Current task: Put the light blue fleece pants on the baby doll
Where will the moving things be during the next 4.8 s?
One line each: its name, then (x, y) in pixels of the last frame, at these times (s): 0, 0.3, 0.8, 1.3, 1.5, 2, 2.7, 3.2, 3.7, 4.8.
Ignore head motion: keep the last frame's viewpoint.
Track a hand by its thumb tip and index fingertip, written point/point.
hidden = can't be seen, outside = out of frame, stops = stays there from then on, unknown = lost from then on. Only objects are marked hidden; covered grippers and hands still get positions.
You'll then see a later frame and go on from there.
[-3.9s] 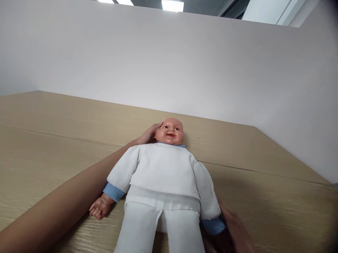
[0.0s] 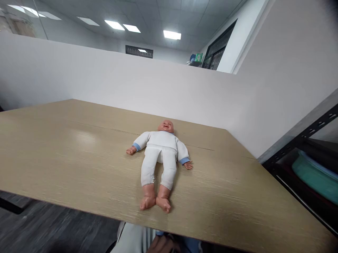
light blue fleece pants: hidden hidden (175, 241) (179, 194) (174, 164) (167, 148) (174, 147) (172, 147) (169, 148) (170, 140)

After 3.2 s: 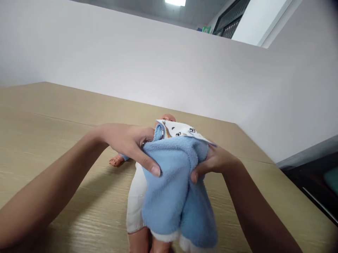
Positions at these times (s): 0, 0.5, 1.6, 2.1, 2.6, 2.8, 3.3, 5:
light blue fleece pants: (178, 179) (173, 181) (175, 168) (165, 245) (151, 247) (152, 233) (154, 213) (154, 207)
left hand: (159, 184)/(160, 167) (147, 183)/(154, 166) (154, 174)/(157, 167) outside/(160, 228) (141, 244)/(142, 216) (141, 225)/(143, 207) (137, 208)/(136, 206) (125, 187)/(131, 181)
right hand: (187, 183)/(168, 147) (199, 191)/(172, 157) (192, 177)/(166, 159) outside/(151, 197) (155, 234)/(157, 223) (157, 227)/(157, 223) (158, 203)/(160, 202) (153, 215)/(152, 179)

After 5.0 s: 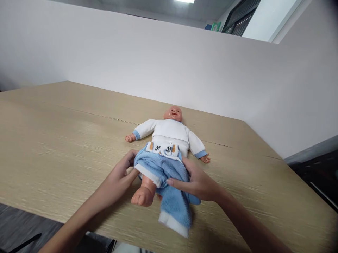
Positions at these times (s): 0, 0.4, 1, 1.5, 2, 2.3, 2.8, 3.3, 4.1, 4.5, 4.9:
light blue fleece pants: (166, 179) (174, 183) (180, 186) (183, 184) (184, 186) (178, 187) (178, 186) (177, 184) (181, 179) (178, 173) (178, 171)
left hand: (144, 162)/(148, 159) (149, 163)/(153, 145) (189, 172)/(181, 161) (182, 174)/(183, 173) (178, 187)/(181, 185) (183, 173)/(182, 176) (170, 183)/(181, 178) (182, 173)/(191, 170) (173, 184)/(178, 181) (175, 176)/(190, 167) (176, 178)/(195, 163)
right hand: (166, 184)/(164, 160) (185, 170)/(179, 156) (195, 171)/(186, 162) (201, 178)/(190, 172) (199, 168)/(189, 168) (202, 198)/(184, 186) (193, 165)/(183, 168) (197, 199)/(178, 174) (212, 199)/(182, 181) (197, 198)/(198, 191) (186, 180)/(180, 166)

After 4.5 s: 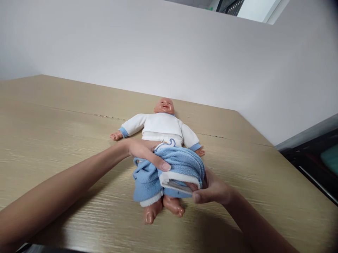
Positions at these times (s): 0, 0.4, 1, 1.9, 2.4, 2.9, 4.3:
baby doll in white outfit: (162, 133) (162, 133) (162, 133) (162, 133) (164, 135) (163, 135) (164, 121)
light blue fleece pants: (169, 172) (169, 169) (169, 196) (172, 200) (170, 195) (168, 178) (160, 168)
left hand: (166, 177)/(183, 163) (166, 179)/(188, 159) (174, 187)/(179, 172) (168, 199)/(179, 175) (171, 191)/(180, 165) (165, 184)/(170, 177) unknown
right hand: (191, 200)/(192, 190) (179, 179)/(172, 164) (174, 209)/(176, 205) (186, 216)/(187, 199) (182, 209)/(181, 188) (187, 184)/(185, 173) (183, 144)/(182, 152)

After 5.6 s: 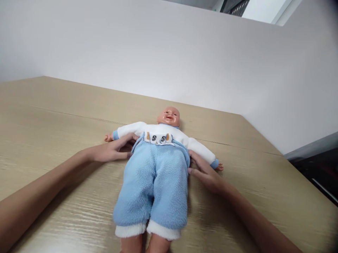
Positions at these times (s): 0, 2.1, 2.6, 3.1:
left hand: (135, 154)/(141, 147) (143, 141)/(145, 140) stops
right hand: (185, 169)/(179, 156) (189, 150)/(182, 145) (187, 149)/(180, 145) (186, 150)/(182, 144)

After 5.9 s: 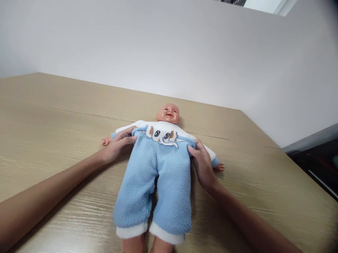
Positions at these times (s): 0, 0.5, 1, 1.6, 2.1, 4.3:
light blue fleece pants: (157, 176) (157, 175) (163, 172) (164, 173) (163, 173) (161, 168)
left hand: (140, 137)/(141, 137) (144, 138)/(142, 141) (147, 132)/(148, 131) (147, 130)/(147, 132) (150, 133)/(146, 136) (143, 138)/(142, 141)
right hand: (188, 146)/(188, 148) (187, 146)/(181, 148) (190, 139)/(187, 137) unknown

